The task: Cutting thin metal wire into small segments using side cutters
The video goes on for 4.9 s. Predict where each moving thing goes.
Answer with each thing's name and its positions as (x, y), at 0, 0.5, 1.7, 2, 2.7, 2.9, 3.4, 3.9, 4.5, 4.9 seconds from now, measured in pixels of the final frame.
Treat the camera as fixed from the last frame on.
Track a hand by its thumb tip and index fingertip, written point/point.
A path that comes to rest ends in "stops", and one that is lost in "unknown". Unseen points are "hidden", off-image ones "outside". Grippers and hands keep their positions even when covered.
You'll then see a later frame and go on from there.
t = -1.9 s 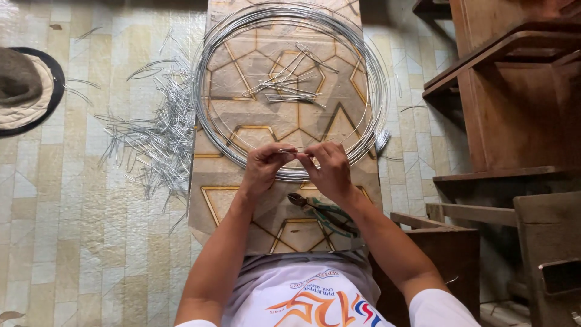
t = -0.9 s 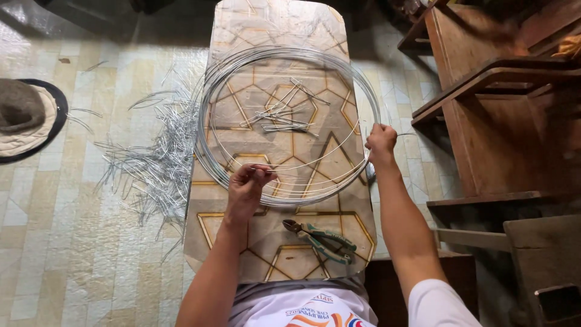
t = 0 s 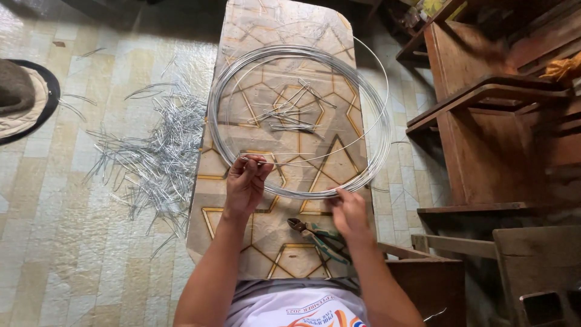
small bunch of short wire pieces: (255, 162) (255, 161) (258, 163) (262, 165) (269, 168) stops
left hand: (252, 161)/(254, 159) (250, 161)/(253, 157) (255, 164)/(256, 161) (260, 165)/(260, 163) (265, 164)/(270, 162) (264, 163)/(269, 162) (265, 162)/(269, 158) (263, 160)/(269, 159) (258, 157)/(265, 156) (264, 161)/(270, 159)
right hand: (337, 188)/(340, 190) (374, 132)/(398, 141) (354, 173)/(352, 180) (344, 176)/(351, 159) (313, 186)/(314, 185) (311, 187)/(314, 185) (310, 187)/(315, 185) (307, 189)/(308, 184) (293, 204)/(302, 182) (305, 187)/(308, 184)

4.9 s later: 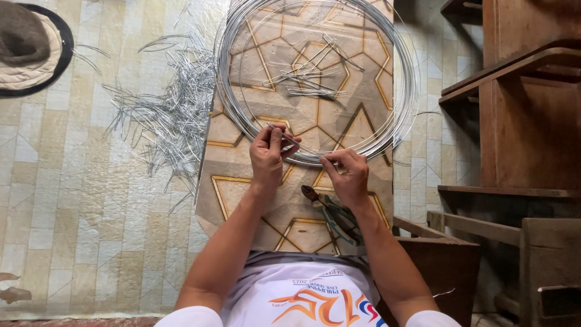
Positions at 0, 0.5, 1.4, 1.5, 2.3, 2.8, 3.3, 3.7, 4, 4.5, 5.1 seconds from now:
small bunch of short wire pieces: (284, 136) (284, 137) (298, 143) stops
left hand: (278, 129)/(284, 127) (275, 134)/(279, 130) (300, 141)/(294, 138) (302, 141)/(295, 138) (291, 136)/(303, 128) (294, 139)/(306, 135) (291, 138)/(299, 138) (289, 137)/(297, 138) (289, 136)/(298, 136) (321, 157)/(317, 151) (316, 151)/(314, 150)

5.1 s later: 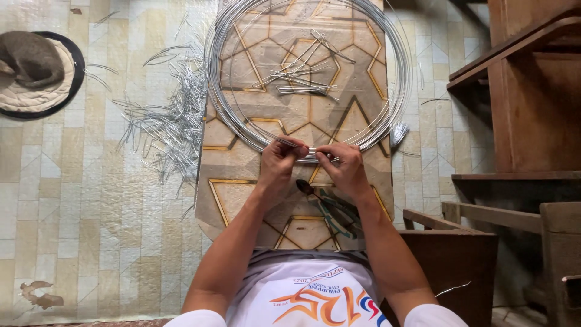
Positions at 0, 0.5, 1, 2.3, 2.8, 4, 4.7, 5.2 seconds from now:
small bunch of short wire pieces: (290, 144) (302, 143) (311, 158) (292, 198) (270, 194) stops
left hand: (306, 147)/(303, 146) (309, 150)/(307, 148) (313, 154)/(317, 154) (283, 201)/(277, 203) (316, 159)/(316, 154) (318, 167)/(317, 164) (320, 168)/(315, 169) (318, 167)/(317, 163)
right hand: (316, 154)/(315, 151) (317, 153)/(315, 152) (316, 153)/(313, 152) (316, 155)/(315, 154) (316, 158)/(319, 150) (308, 159)/(339, 153) stops

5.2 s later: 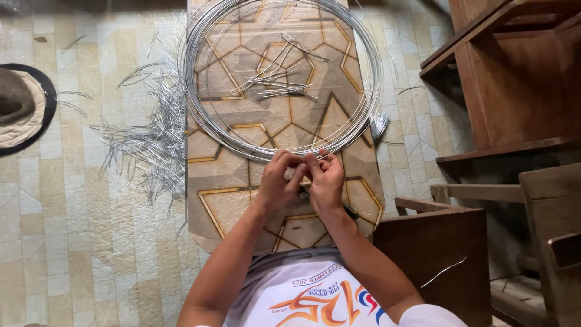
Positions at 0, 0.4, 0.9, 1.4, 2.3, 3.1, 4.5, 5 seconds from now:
left hand: (305, 165)/(304, 161) (298, 156)/(298, 156) (299, 156)/(298, 157) (302, 153)/(302, 154) (339, 150)/(339, 149) (288, 153)/(289, 155) (270, 164)/(277, 160) (290, 155)/(290, 156)
right hand: (310, 154)/(321, 152) (309, 155)/(318, 153) (310, 155)/(316, 156) (310, 154)/(313, 156) (311, 169)/(313, 164) (308, 150)/(304, 149) (303, 158)/(303, 161) (311, 152)/(307, 148)

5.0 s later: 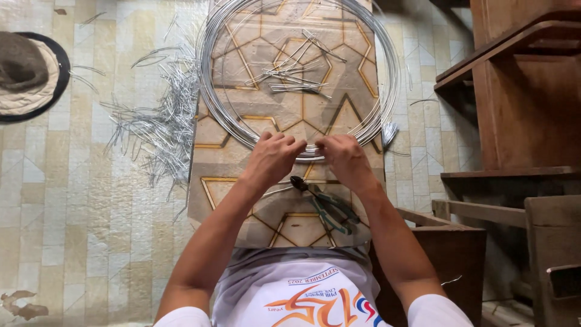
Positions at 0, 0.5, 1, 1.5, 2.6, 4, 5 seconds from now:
coil of silver wire: (298, 74) (296, 72) (295, 73) (294, 72) (290, 74) (296, 73) (286, 69)
green-handled side cutters: (325, 202) (320, 195) (333, 190) (336, 178) (331, 170) (339, 196) (338, 199)
right hand: (320, 150)/(316, 145) (311, 208)/(322, 191) (340, 203)/(339, 202) (343, 182)/(340, 192) (319, 179)/(332, 193) (338, 214)/(333, 187) (314, 136)/(312, 130)

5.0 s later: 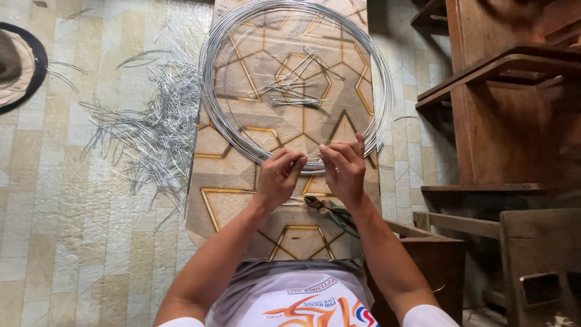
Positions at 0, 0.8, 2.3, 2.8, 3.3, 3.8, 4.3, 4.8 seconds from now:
coil of silver wire: (296, 87) (305, 93) (298, 95) (297, 95) (299, 94) (299, 94) (300, 94) (306, 94)
green-handled side cutters: (332, 212) (332, 212) (335, 194) (334, 194) (333, 190) (333, 189) (335, 215) (338, 220)
right hand: (320, 152)/(318, 147) (328, 165)/(324, 165) (341, 193)/(336, 207) (342, 198)/(338, 206) (321, 207)/(330, 214) (324, 203)/(326, 211) (337, 227)/(336, 204) (324, 165)/(324, 157)

